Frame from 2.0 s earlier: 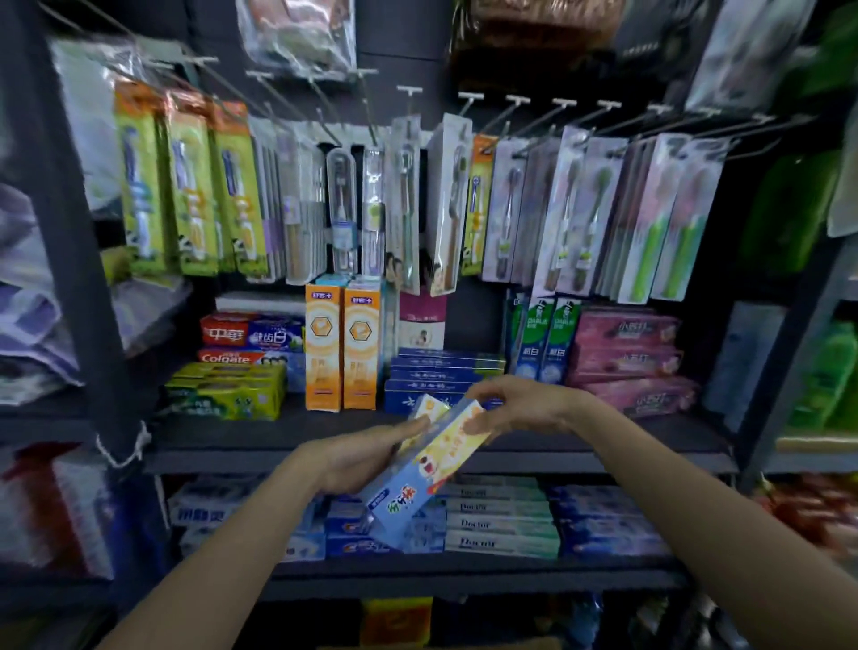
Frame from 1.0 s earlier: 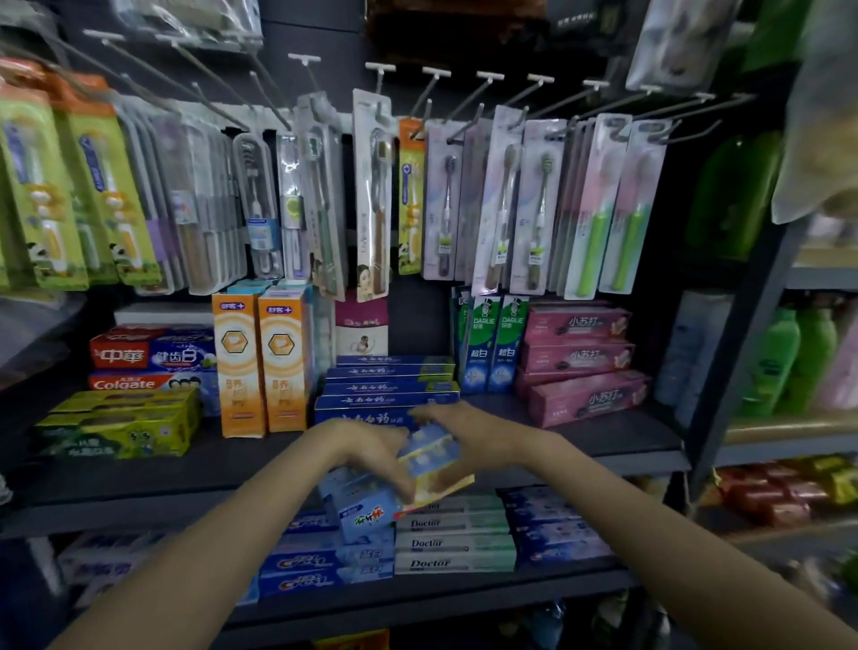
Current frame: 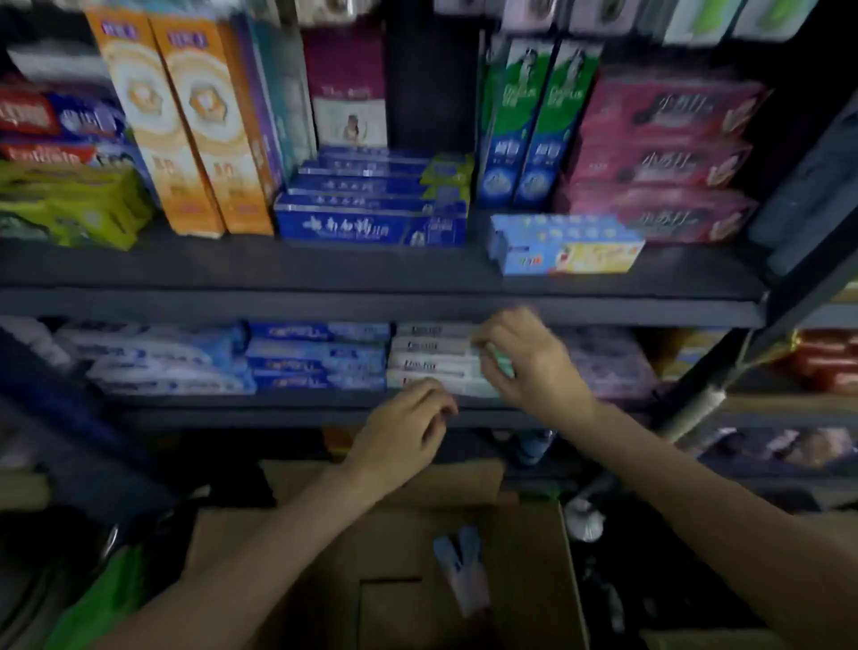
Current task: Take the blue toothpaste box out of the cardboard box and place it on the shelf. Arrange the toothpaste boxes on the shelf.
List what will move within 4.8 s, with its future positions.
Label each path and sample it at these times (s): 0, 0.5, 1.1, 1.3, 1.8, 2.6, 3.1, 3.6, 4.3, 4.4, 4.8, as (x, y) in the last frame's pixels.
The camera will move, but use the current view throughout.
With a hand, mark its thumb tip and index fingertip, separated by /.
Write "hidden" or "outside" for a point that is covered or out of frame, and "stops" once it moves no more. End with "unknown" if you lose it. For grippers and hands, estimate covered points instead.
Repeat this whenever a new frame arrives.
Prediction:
light blue and pink toothpaste boxes: (463, 570) (463, 570) (426, 593) (387, 563) (346, 376) (468, 243) (571, 159) (574, 209) (567, 196) stops
dark blue toothpaste box pair: (373, 216) (373, 216) (373, 216) (373, 216) (373, 216) (373, 216) (373, 216) (373, 216) (371, 208) (373, 215) (379, 233)
left hand: (441, 411)/(451, 414) (385, 576)/(385, 554) (387, 580)/(382, 561) (386, 534)/(386, 536) (320, 301)/(324, 319) (432, 157)/(425, 171) (440, 209)/(443, 184) (473, 246)/(482, 209) (289, 249)/(289, 193) (282, 254)/(280, 198) (343, 238)/(348, 184)
right hand: (482, 338)/(481, 341) (453, 588)/(452, 561) (410, 608)/(434, 568) (377, 593)/(392, 529) (346, 345)/(341, 306) (463, 214)/(443, 192) (574, 189)/(543, 125) (539, 243)/(525, 160) (355, 248)/(371, 170) (358, 249)/(370, 173) (345, 202)/(363, 177)

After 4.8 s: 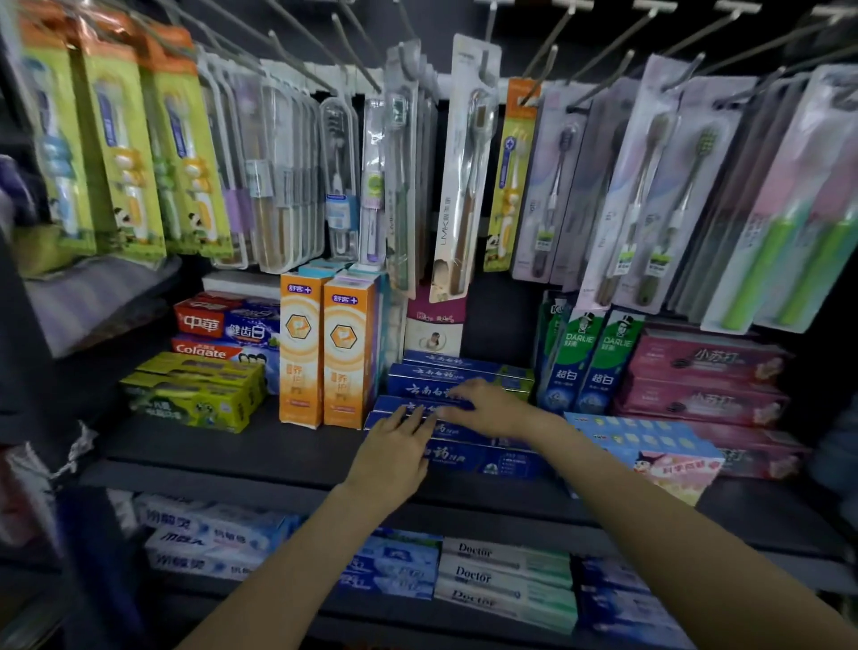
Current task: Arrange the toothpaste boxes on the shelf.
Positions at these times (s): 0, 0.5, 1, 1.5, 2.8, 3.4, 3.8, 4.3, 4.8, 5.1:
dark blue toothpaste box pair: (461, 444) (456, 441) (462, 425) (459, 437) (457, 404) (448, 398) (448, 398) (450, 392) (442, 388) (452, 375)
dark blue toothpaste box pair: (460, 382) (448, 382) (461, 357) (460, 394) (460, 374) (451, 372) (456, 456) (462, 459) stops
left hand: (429, 445)/(438, 398) (422, 431)/(434, 404) (427, 417)/(438, 393) (398, 441)/(417, 391) (423, 392)/(441, 337) (392, 420)/(417, 370) (440, 473)/(435, 415) (424, 463)/(434, 416) (428, 463)/(423, 424) (432, 464)/(418, 430)
right hand: (435, 413)/(446, 387) (452, 403)/(465, 356) (458, 376)/(458, 322) (449, 400)/(456, 346) (510, 405)/(492, 343) (461, 398)/(475, 344) (455, 490)/(466, 415) (472, 412)/(468, 379) (452, 413)/(457, 385) (479, 369)/(483, 340)

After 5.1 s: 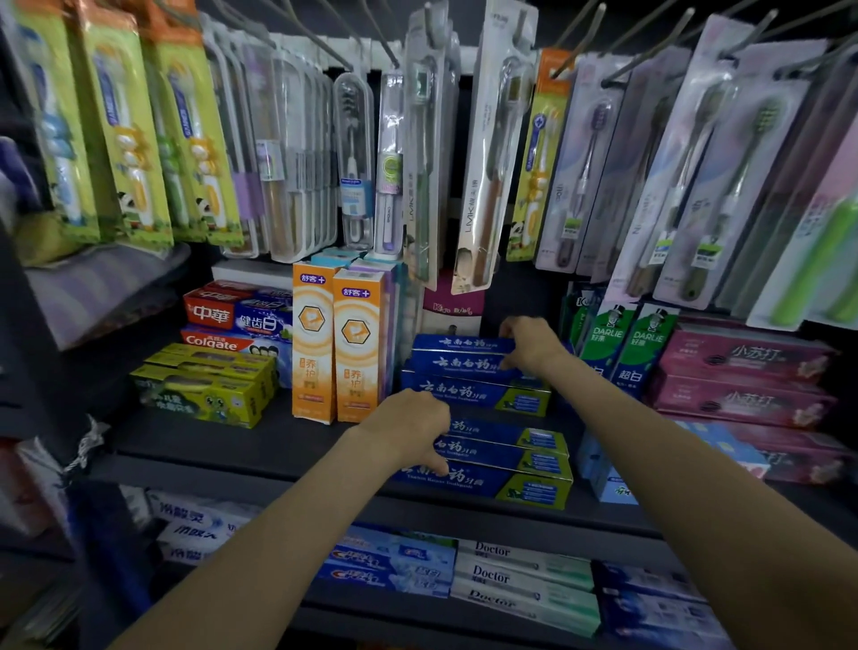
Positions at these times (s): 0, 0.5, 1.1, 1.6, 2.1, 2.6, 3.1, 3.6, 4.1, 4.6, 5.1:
dark blue toothpaste box pair: (485, 464) (482, 456) (479, 433) (469, 429) (470, 411) stops
left hand: (451, 465)/(436, 429) (448, 447)/(439, 419) (451, 414)/(456, 368) (399, 487)/(426, 443) (441, 425)/(465, 388) (458, 398)/(480, 336) (436, 386)/(482, 336) (464, 371)/(481, 337) (481, 386)/(495, 344) (456, 385)/(496, 341) (445, 389)/(499, 338)
right hand: (499, 365)/(502, 334) (486, 384)/(485, 385) (485, 432)/(486, 391) (498, 386)/(492, 352) (519, 403)/(505, 342) (520, 406)/(511, 338) (536, 402)/(512, 338) (493, 387)/(499, 338) (571, 389)/(558, 375) (565, 395)/(546, 352) (571, 392)/(547, 338)

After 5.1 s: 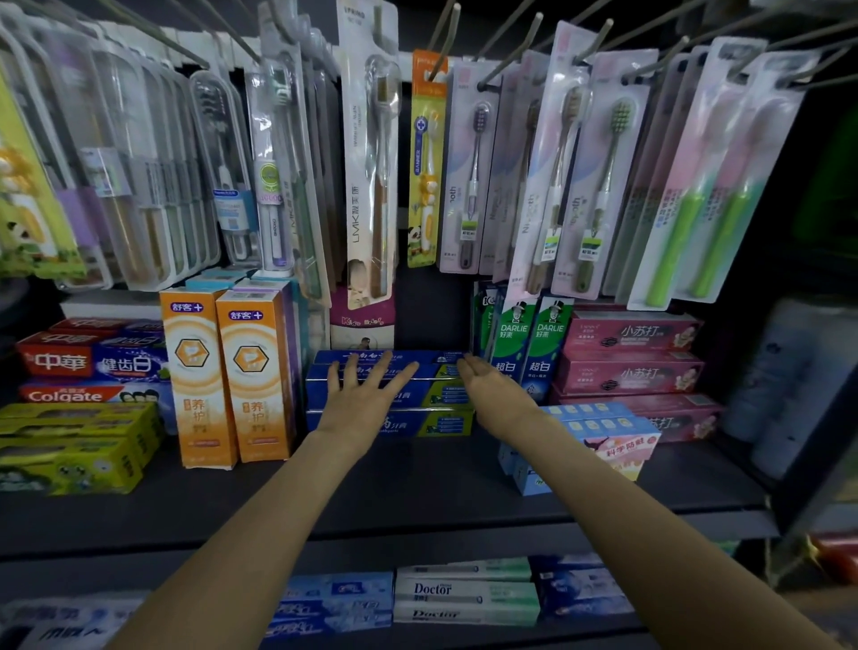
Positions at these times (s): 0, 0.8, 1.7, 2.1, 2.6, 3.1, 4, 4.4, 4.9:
dark blue toothpaste box pair: (390, 381) (384, 382) (384, 382) (384, 382) (384, 382) (384, 382) (398, 371) (417, 366) (411, 368)
dark blue toothpaste box pair: (390, 422) (390, 422) (390, 422) (390, 422) (390, 422) (390, 422) (399, 413) (417, 407) (414, 407)
left hand: (362, 409)/(411, 347) (497, 354)/(471, 314) (482, 337)/(463, 298) (491, 334)/(487, 297) (509, 366)/(476, 312) (502, 355)/(481, 314) (349, 437)/(324, 401) (374, 414)/(344, 380) (373, 408)/(344, 364)
right hand: (487, 392)/(458, 341) (544, 362)/(523, 323) (531, 351)/(521, 294) (517, 329)/(528, 277) (540, 363)/(543, 358) (509, 362)/(508, 361) (427, 406)/(388, 346) (440, 399)/(407, 342) (404, 376)/(412, 343)

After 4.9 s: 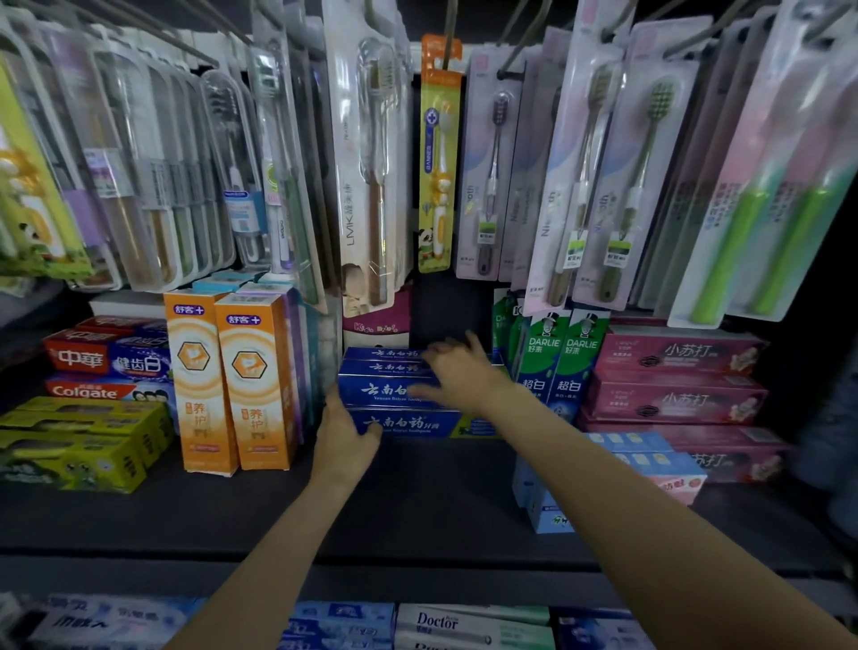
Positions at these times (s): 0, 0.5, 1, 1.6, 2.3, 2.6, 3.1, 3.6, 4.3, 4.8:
green Darlie toothpaste box: (504, 322) (504, 322) (504, 322) (504, 322) (430, 332) (447, 326) (499, 315) (522, 332) (516, 335) (518, 338)
left hand: (378, 421)/(351, 372) (383, 418)/(353, 367) (381, 407)/(358, 365) (367, 411)/(345, 379) (410, 377)/(402, 330) (414, 372)/(414, 333) (495, 327)/(479, 296) (505, 363)/(500, 306) (501, 366)/(495, 307) (493, 368)/(492, 313)
right hand: (413, 388)/(424, 353) (449, 356)/(477, 343) (451, 360)/(472, 345) (423, 395)/(437, 383) (439, 352)/(412, 313) (435, 343)/(420, 306) (492, 348)/(474, 303) (545, 405)/(524, 381) (550, 387)/(528, 372) (571, 382)/(559, 387)

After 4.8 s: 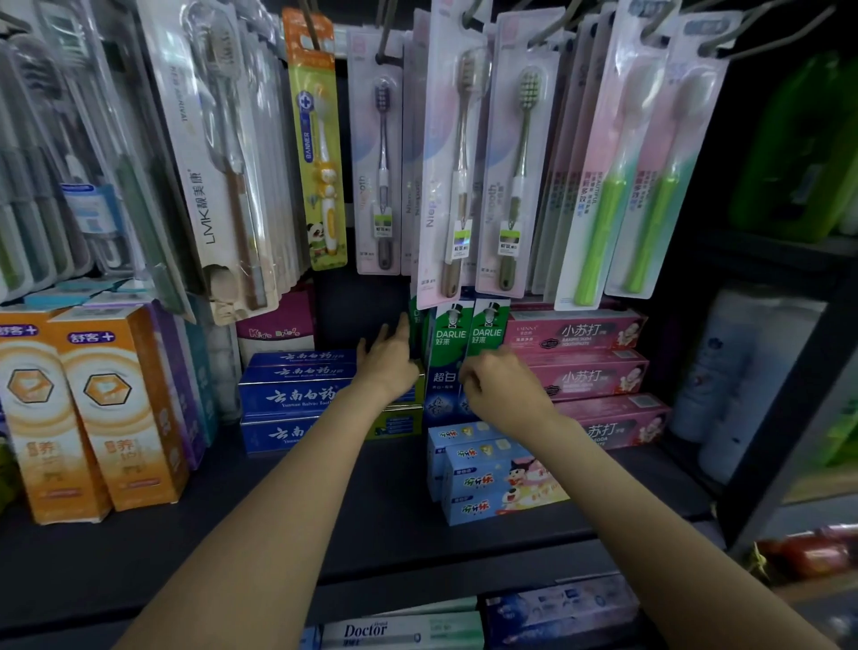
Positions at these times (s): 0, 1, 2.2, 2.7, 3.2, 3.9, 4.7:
light blue and yellow toothpaste boxes: (507, 497) (507, 497) (507, 497) (507, 497) (507, 497) (503, 494) (538, 498)
light blue and pink toothpaste boxes: (501, 460) (501, 460) (501, 460) (501, 460) (501, 460) (507, 455) (518, 454)
left hand: (404, 365)/(401, 308) (428, 421)/(429, 401) (442, 339)/(440, 311) (438, 342)/(421, 310) (474, 422)/(460, 395) (472, 504)/(445, 436) (253, 455)/(233, 408)
right hand: (477, 371)/(467, 377) (590, 412)/(555, 394) (486, 370)/(487, 312) (501, 367)/(499, 316) (521, 424)/(519, 387) (555, 495)/(549, 403) (275, 416)/(289, 349)

